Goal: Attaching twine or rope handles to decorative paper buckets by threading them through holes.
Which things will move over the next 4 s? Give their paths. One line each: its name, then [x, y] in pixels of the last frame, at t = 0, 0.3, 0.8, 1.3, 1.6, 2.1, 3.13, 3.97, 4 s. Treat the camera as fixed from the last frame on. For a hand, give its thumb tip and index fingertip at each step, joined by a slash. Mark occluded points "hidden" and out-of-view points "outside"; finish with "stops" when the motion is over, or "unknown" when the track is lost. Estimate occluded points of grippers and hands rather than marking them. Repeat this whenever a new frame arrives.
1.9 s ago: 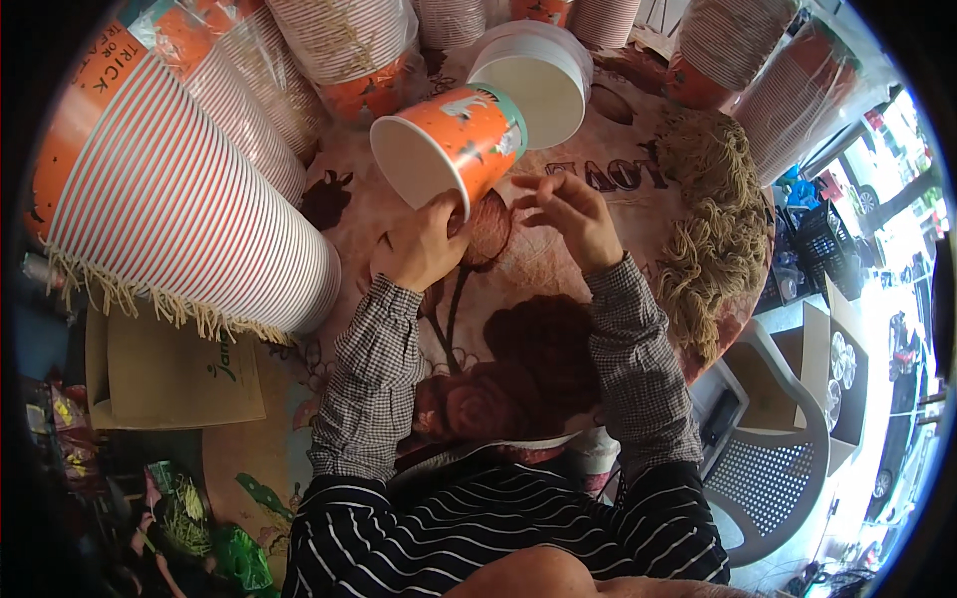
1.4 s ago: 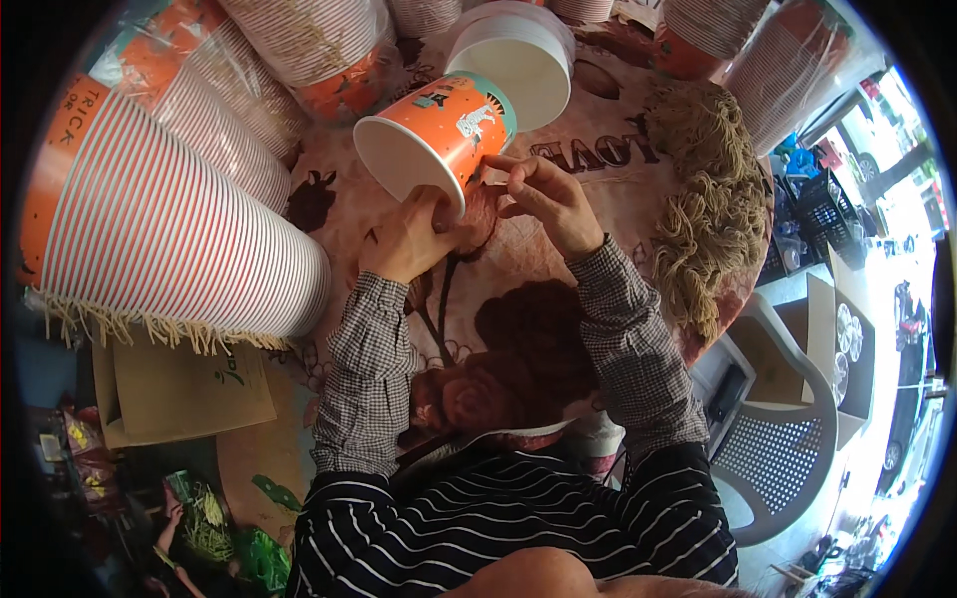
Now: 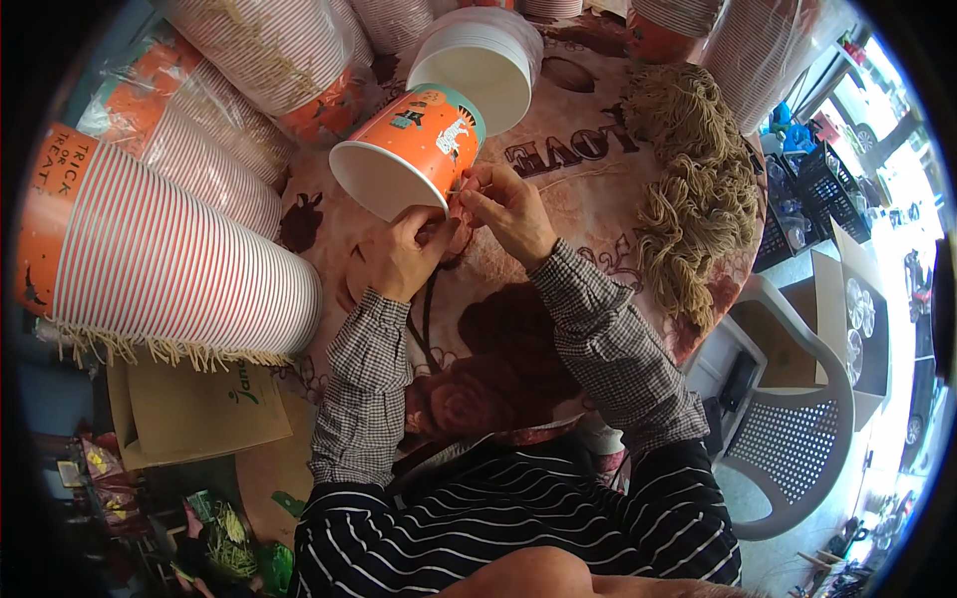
orange Halloween paper bucket: [407, 151] [405, 152] [401, 161] [397, 169] [395, 172] [365, 182] [373, 174] [364, 179] [364, 180]
left hand: [456, 221]/[444, 210] [458, 225]/[447, 214] [448, 211]/[443, 189] [449, 199]/[445, 189] [455, 200]/[448, 192] [456, 215]/[452, 208] [465, 197]/[456, 179] [446, 194]/[443, 183] [449, 195]/[446, 184]
right hand: [467, 194]/[469, 191] [465, 195]/[469, 191] [470, 200]/[472, 193] [470, 201]/[472, 191] [473, 206]/[474, 192] [450, 221]/[448, 200] [477, 207]/[473, 187] [489, 205]/[489, 196] [488, 205]/[487, 196]

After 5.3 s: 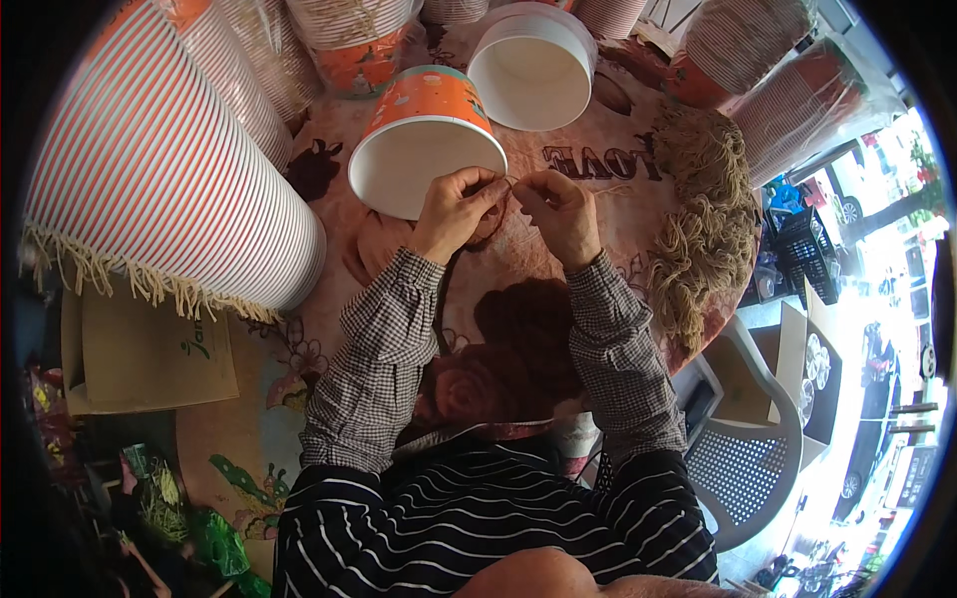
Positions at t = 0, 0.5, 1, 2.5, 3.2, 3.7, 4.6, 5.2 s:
right hand: [518, 193]/[520, 187] [534, 177]/[534, 187] [526, 189]/[528, 180] stops

